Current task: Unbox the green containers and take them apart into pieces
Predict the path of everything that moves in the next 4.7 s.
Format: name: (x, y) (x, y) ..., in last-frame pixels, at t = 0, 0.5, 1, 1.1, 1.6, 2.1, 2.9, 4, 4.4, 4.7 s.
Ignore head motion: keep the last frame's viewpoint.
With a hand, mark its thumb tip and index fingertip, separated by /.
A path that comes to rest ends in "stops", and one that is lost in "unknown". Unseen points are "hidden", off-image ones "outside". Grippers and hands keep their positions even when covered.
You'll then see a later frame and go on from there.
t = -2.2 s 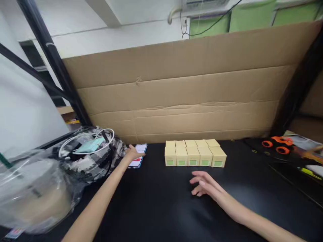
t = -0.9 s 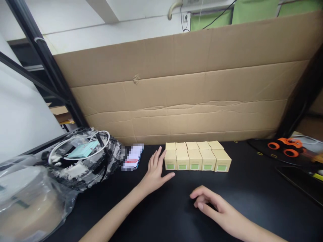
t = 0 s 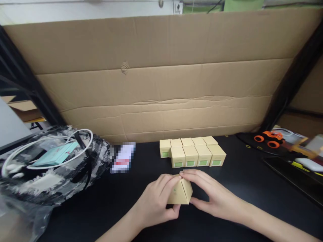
small tan carton with green label: (180, 191) (174, 189) (180, 208) (177, 199) (177, 192) (172, 214) (165, 174) (174, 192) (240, 146) (244, 150)
small green container with loop lid: hidden hidden hidden hidden hidden (186, 159) (145, 160) stops
left hand: (171, 200)/(183, 179) (171, 202)/(174, 179) (183, 192)/(179, 177) (186, 183)/(180, 178) (185, 180)/(183, 175) (167, 219)/(160, 188) (162, 175)/(168, 168) (170, 178)/(170, 174) (170, 180)/(173, 187) (175, 186)/(175, 193)
right hand: (190, 199)/(179, 175) (195, 203)/(187, 195) (191, 194)/(181, 183) (191, 188)/(180, 182) (193, 184)/(180, 184) (184, 164)/(180, 150) (182, 158)/(179, 141) (184, 212)/(172, 199) (256, 152)/(238, 149) unknown

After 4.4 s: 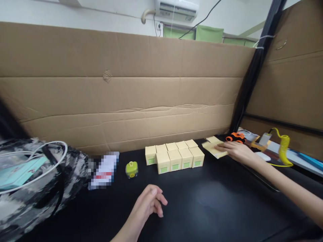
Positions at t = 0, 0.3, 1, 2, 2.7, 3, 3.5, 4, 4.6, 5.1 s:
small tan carton with green label: (215, 147) (221, 152) stops
small tan carton with green label: (163, 163) (163, 163) (163, 191) (161, 199) (161, 202) (162, 189) (165, 213) (162, 218) (157, 210) (167, 187)
small green container with loop lid: hidden hidden hidden hidden hidden hidden (158, 149) (134, 164) (134, 169) (134, 169)
left hand: (156, 187)/(160, 194) (162, 192)/(162, 199) (162, 207)/(155, 177) (157, 208)/(161, 187) (170, 190)/(163, 185) (172, 174)/(168, 188) (161, 230)/(159, 193) (161, 231)/(158, 198) (157, 206)/(152, 186) (161, 175)/(167, 178)

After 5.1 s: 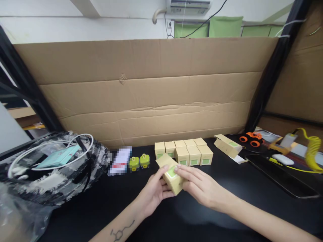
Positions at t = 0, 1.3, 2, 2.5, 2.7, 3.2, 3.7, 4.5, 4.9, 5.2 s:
small tan carton with green label: (173, 176) (216, 149) stops
small tan carton with green label: (182, 156) (182, 156) (181, 167) (174, 183) (169, 177) (170, 192) (169, 180) (174, 200) (164, 171) (174, 175)
left hand: (168, 167)/(174, 170) (171, 178)/(171, 179) (174, 186)/(170, 169) (175, 192)/(171, 166) (173, 188)/(168, 165) (176, 175)/(171, 178) (174, 165)/(175, 174) (174, 215)/(166, 189) (163, 169)/(165, 168) (170, 170)/(177, 173)
right hand: (186, 186)/(183, 187) (231, 152)/(217, 151) (185, 172)/(176, 161) (180, 185)/(174, 173) (182, 191)/(183, 185) (182, 171)/(172, 179) (182, 170)/(173, 175) (128, 150)/(128, 147) (172, 155)/(169, 149) (188, 182)/(180, 178)

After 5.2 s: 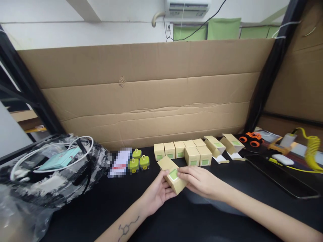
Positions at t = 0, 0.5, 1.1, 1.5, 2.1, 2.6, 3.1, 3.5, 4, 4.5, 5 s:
small tan carton with green label: (173, 176) (168, 191) (224, 140) (226, 143) stops
small tan carton with green label: (192, 157) (192, 157) (192, 157) (192, 157) (176, 182) (173, 186) (173, 189) (175, 195) (172, 175) (175, 191) (169, 184)
small green container with loop lid: hidden hidden hidden hidden hidden hidden (177, 185) (165, 170) (154, 156) (145, 145) (146, 152)
left hand: (169, 171)/(177, 174) (173, 175)/(171, 171) (175, 179)/(177, 188) (177, 182)/(178, 190) (179, 195)/(170, 168) (178, 196)/(173, 175) (177, 198)/(169, 180) (178, 181)/(171, 176) (175, 162)/(177, 169) (174, 204)/(172, 179) (170, 185)/(169, 174)
right hand: (187, 183)/(179, 179) (181, 199)/(173, 195) (238, 145)/(226, 141) (227, 146)/(215, 140) (188, 186)/(174, 166) (189, 184)/(183, 180) (186, 195)/(174, 181) (182, 178)/(172, 177) (185, 164)/(175, 165) (141, 142)/(141, 139) (155, 145)/(151, 143)

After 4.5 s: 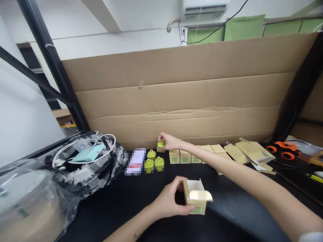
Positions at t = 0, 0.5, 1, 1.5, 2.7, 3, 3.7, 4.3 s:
small tan carton with green label: (195, 197) (190, 188) (185, 183) (185, 180) (186, 183) (186, 189) (240, 148) (228, 149)
small tan carton with green label: (225, 161) (225, 161) (225, 161) (225, 161) (225, 161) (225, 161) (225, 161) (215, 177)
small green container with loop lid: (161, 146) (161, 153) stops
left hand: (193, 211)/(190, 184) (189, 189)/(187, 178) (181, 176)/(188, 181) (179, 173)/(188, 178) (182, 176)/(189, 177) (186, 180)/(189, 181) (192, 186)/(196, 191) (194, 201)/(193, 181)
right hand: (157, 143)/(157, 140) (172, 147)/(168, 144) (198, 193)/(192, 191) (201, 200)/(194, 203) (197, 205)/(193, 196) (197, 208)/(183, 202) (257, 164)/(235, 151) (224, 183)/(210, 166)

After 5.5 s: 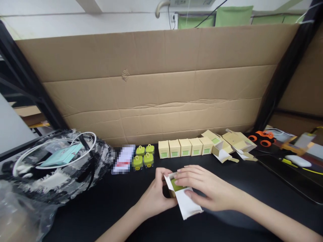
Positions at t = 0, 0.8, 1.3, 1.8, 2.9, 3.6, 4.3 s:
small tan carton with green label: (177, 186) (178, 181) (194, 193) (192, 197) (181, 183) (230, 134) hidden
small green container with loop lid: (177, 184) (175, 157) (174, 142) (134, 176) (136, 174) stops
left hand: (180, 198)/(171, 179) (181, 165)/(182, 178) (188, 202)/(182, 176) (186, 206)/(181, 178) (180, 175)/(183, 173) (179, 175)/(184, 186) (190, 190)/(187, 195)
right hand: (189, 195)/(177, 189) (188, 174)/(177, 180) (174, 149)/(174, 137) (134, 187)/(130, 174) (193, 201)/(188, 195) (242, 137)/(228, 133) (210, 138)/(201, 129)

